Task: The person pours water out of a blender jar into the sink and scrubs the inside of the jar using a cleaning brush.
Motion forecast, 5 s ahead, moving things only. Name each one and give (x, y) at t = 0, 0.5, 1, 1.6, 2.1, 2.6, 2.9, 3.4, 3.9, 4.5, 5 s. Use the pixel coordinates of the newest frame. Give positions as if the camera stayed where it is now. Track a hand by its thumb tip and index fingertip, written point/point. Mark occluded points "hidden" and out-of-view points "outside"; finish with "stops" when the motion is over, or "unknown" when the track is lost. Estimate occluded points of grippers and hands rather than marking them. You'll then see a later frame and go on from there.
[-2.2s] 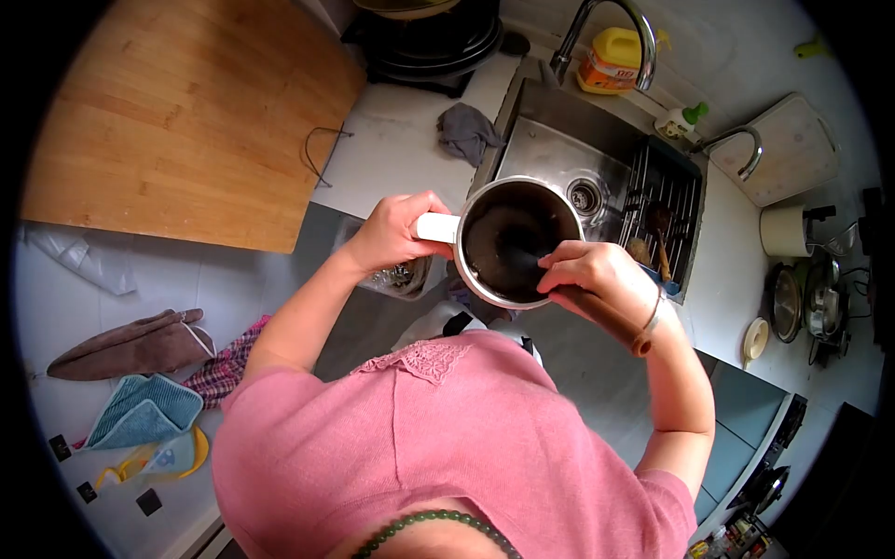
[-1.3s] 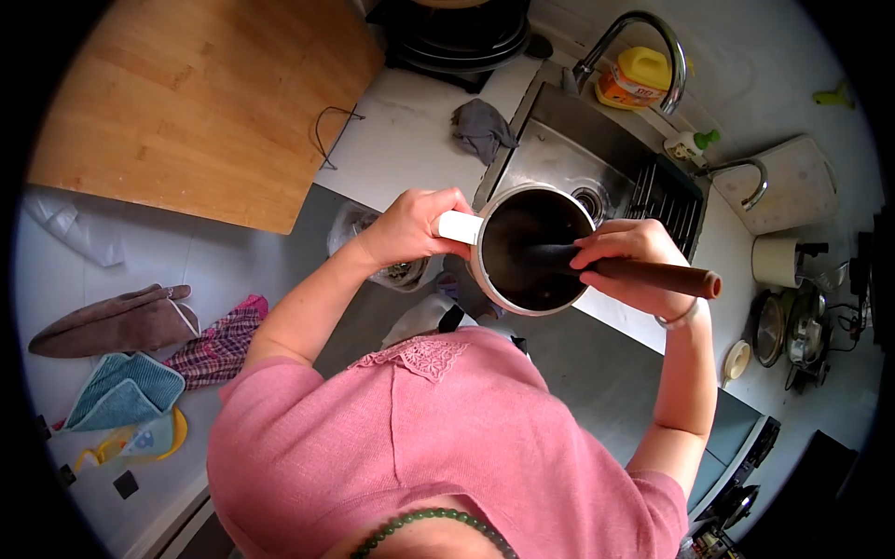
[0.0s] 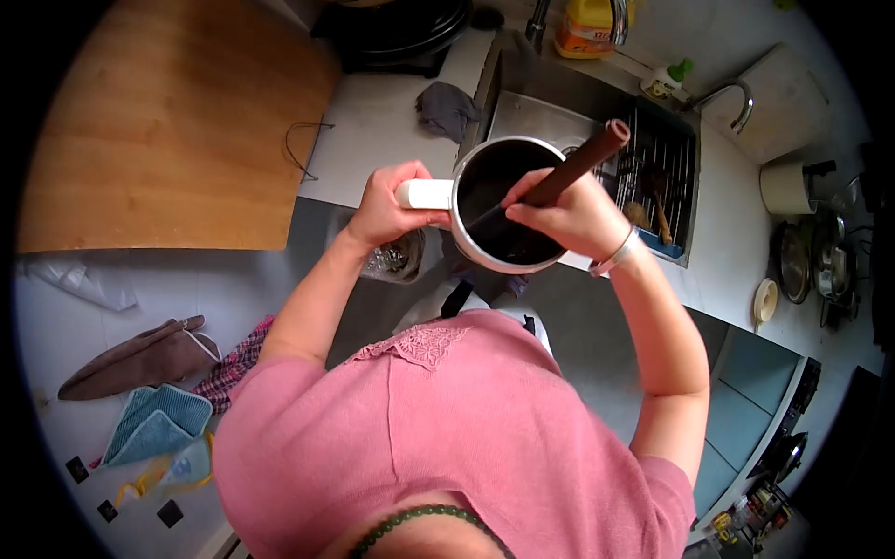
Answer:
white blender jar: (509, 207) (570, 151) (620, 123) (588, 139) (578, 147) (583, 141) (576, 133) (571, 128) (553, 125) (564, 119) (553, 128)
cleaning brush with brown handle: (545, 190) (646, 116) (681, 138) (622, 192) (624, 195) (612, 171) (635, 157) (620, 145) (596, 131) (533, 112) (548, 113)
left hand: (448, 218)/(428, 196) (515, 158)/(495, 139) (583, 126)/(571, 108) (561, 154)/(556, 141) (556, 169)/(552, 157) (549, 149)/(541, 132) (542, 143)/(531, 128) (533, 133)/(524, 116) (520, 142)/(504, 132) (545, 115)/(542, 112) (560, 123)/(561, 117)
right hand: (518, 213)/(513, 202) (626, 107)/(608, 106) (674, 145)/(664, 134) (614, 185)/(606, 175) (616, 190)/(609, 180) (591, 154)/(586, 156) (626, 133)/(619, 138) (609, 139)/(603, 124) (582, 124)/(583, 120) (591, 156)/(599, 140) (578, 160)/(591, 139)

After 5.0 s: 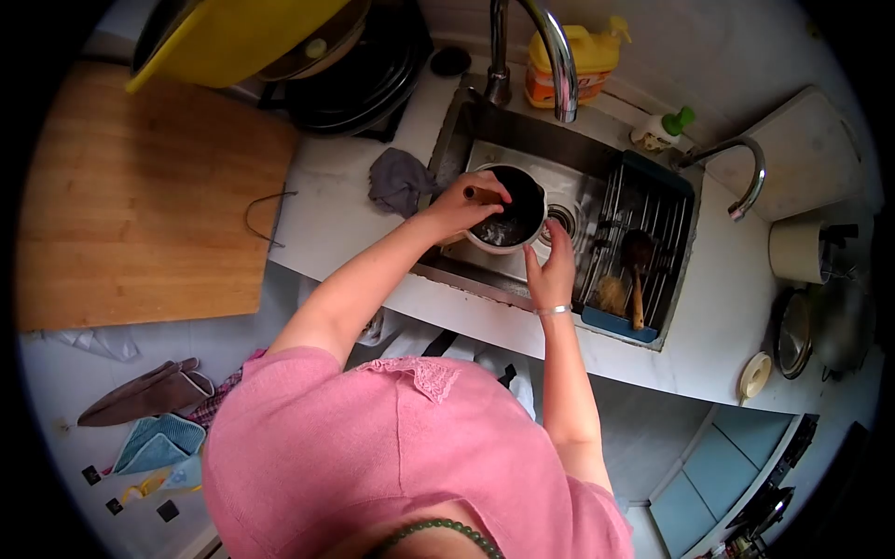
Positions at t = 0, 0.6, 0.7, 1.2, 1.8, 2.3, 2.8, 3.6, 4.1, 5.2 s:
cleaning brush with brown handle: (489, 200) (439, 165) (444, 170) (463, 177) (511, 200) (491, 174) (530, 187) (507, 230) (501, 209) (491, 211)
left hand: (504, 211)/(505, 204) (450, 165)/(448, 160) (456, 170)/(453, 165) (482, 209)/(485, 189) (528, 219)/(512, 207) (519, 183)/(515, 178) (535, 204)/(524, 187) (462, 200)/(462, 172) (458, 204)/(464, 173) (455, 198)/(466, 177)
right hand: (528, 249)/(546, 224) (527, 232)/(553, 207) (515, 230)/(538, 199) (492, 222)/(500, 196) (557, 217)/(548, 206) (557, 216)/(545, 204) (532, 215)/(565, 185) (503, 230)/(498, 218) (497, 207)/(493, 195) (477, 206)/(475, 204)

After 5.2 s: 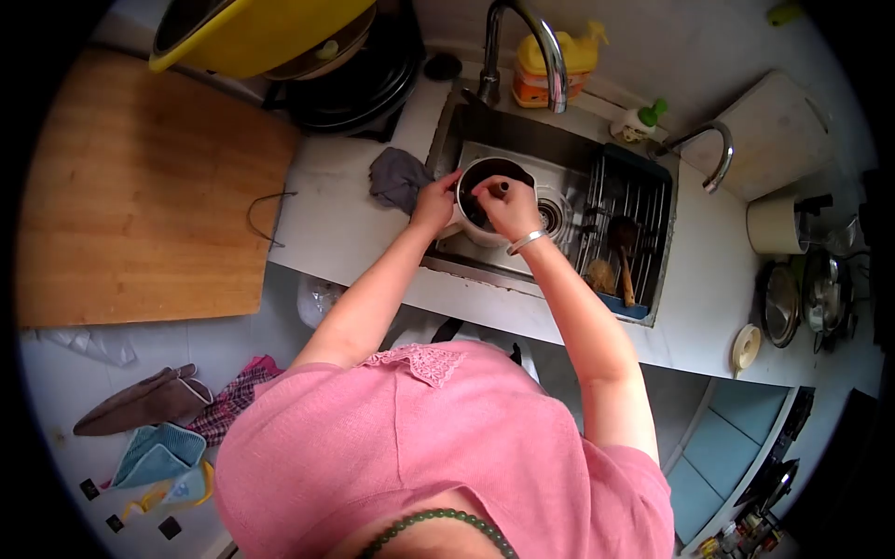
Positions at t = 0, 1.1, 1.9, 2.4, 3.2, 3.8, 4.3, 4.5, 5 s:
cleaning brush with brown handle: (492, 196) (532, 198) (489, 232) (448, 202) (504, 179) (476, 190) (534, 218) (529, 209) (523, 197)
left hand: (452, 191)/(461, 171) (464, 189)/(462, 170) (461, 192)/(462, 167) (457, 193)/(448, 192) (498, 178)/(510, 175) (490, 194)/(472, 184) (468, 242)/(468, 222) (451, 217)/(444, 201) (455, 219)/(449, 209)
right hand: (479, 192)/(477, 190) (547, 207)/(528, 199) (511, 255)/(503, 213) (535, 212)/(548, 200) (542, 215)/(555, 200) (536, 216)/(540, 203) (545, 230)/(543, 216) (545, 219)/(544, 211) (532, 201)/(527, 197)

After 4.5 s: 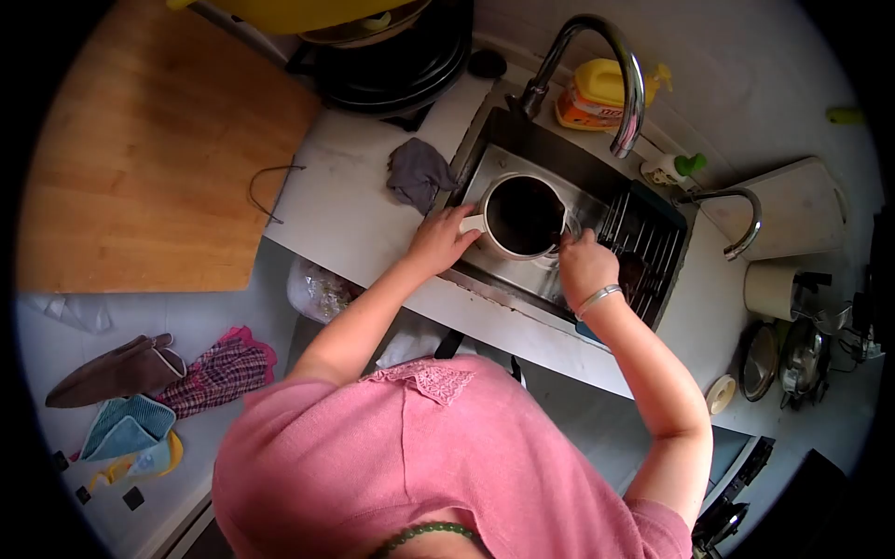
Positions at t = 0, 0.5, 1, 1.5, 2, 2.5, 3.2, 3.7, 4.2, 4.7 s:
cleaning brush with brown handle: (558, 240) (550, 224) (527, 215) (551, 239) (548, 242) (549, 230) (565, 243) (541, 222) (553, 237) (528, 216)
right hand: (573, 255)/(572, 246) (560, 230)/(554, 224) (548, 218)/(547, 213) (565, 237)/(559, 229) (543, 240)/(536, 236) (556, 235)/(549, 224) (580, 256)/(558, 246) (569, 219)/(562, 212) (551, 245)/(545, 243) (546, 218)/(545, 217)

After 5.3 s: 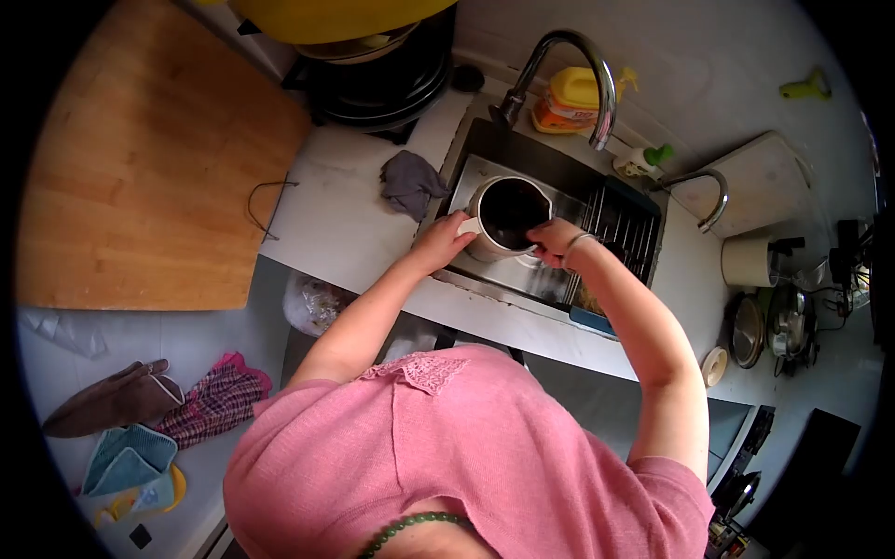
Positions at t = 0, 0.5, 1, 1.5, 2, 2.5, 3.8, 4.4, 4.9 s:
white blender jar: (509, 218) (507, 222) (512, 212) (517, 201) (515, 207) (517, 208) (512, 213) (508, 220) (510, 221)
cleaning brush with brown handle: (536, 238) (515, 218) (540, 222) (544, 220) (548, 203) (533, 226) (524, 231) (539, 222) (550, 226)
left hand: (473, 234)/(467, 222) (465, 225)/(480, 198) (503, 250)/(497, 243) (496, 235)/(493, 224) (521, 253)/(520, 240) (499, 248)/(499, 241) (483, 252)/(488, 236) (484, 259)/(488, 250) (478, 252)/(489, 237)
right hand: (525, 227)/(529, 240) (533, 231)/(531, 227) (552, 229)/(551, 229) (554, 224)/(555, 222) (559, 208)/(560, 209) (542, 231)/(543, 231) (532, 250)/(523, 243) (545, 226)/(552, 229) (570, 220)/(575, 224)

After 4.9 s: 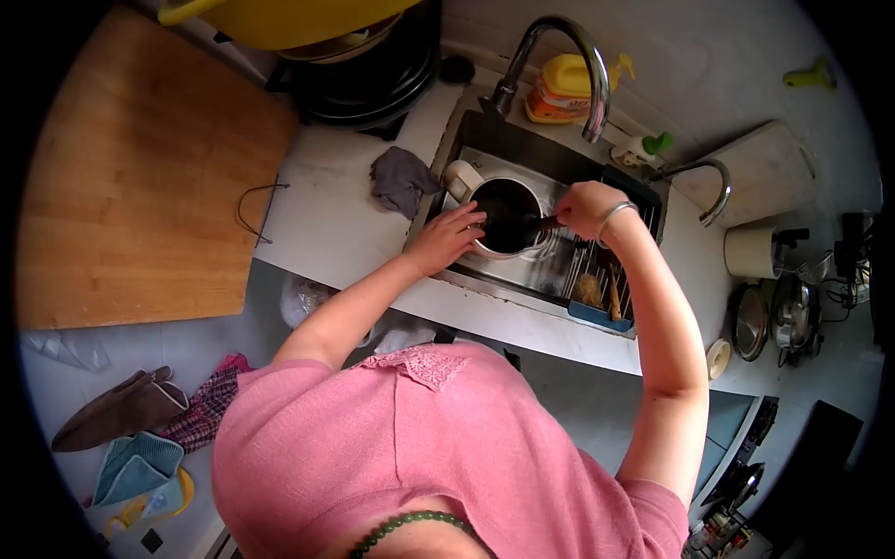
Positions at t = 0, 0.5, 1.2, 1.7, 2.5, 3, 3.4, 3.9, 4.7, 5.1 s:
white blender jar: (503, 217) (502, 218) (504, 219) (502, 222) (504, 217) (517, 226) stops
cleaning brush with brown handle: (544, 222) (523, 240) (505, 243) (527, 237) (531, 247) (532, 249) (542, 245) (538, 252) (508, 241) (494, 229)
left hand: (471, 249)/(482, 234) (471, 244)/(466, 195) (475, 244)/(466, 190) (476, 248)/(477, 210) (463, 239)/(487, 171) (489, 259)/(480, 198) (484, 260)/(477, 195) (491, 261)/(505, 182) (507, 241)/(509, 229) (514, 226)/(513, 226)
right hand: (564, 216)/(570, 219) (527, 245)/(521, 240) (507, 258)/(505, 247) (537, 239)/(525, 224) (520, 233)/(516, 239) (522, 237)/(520, 243) (533, 232)/(528, 240) (527, 236)/(526, 241) (507, 262)/(522, 225) (528, 271)/(554, 244)

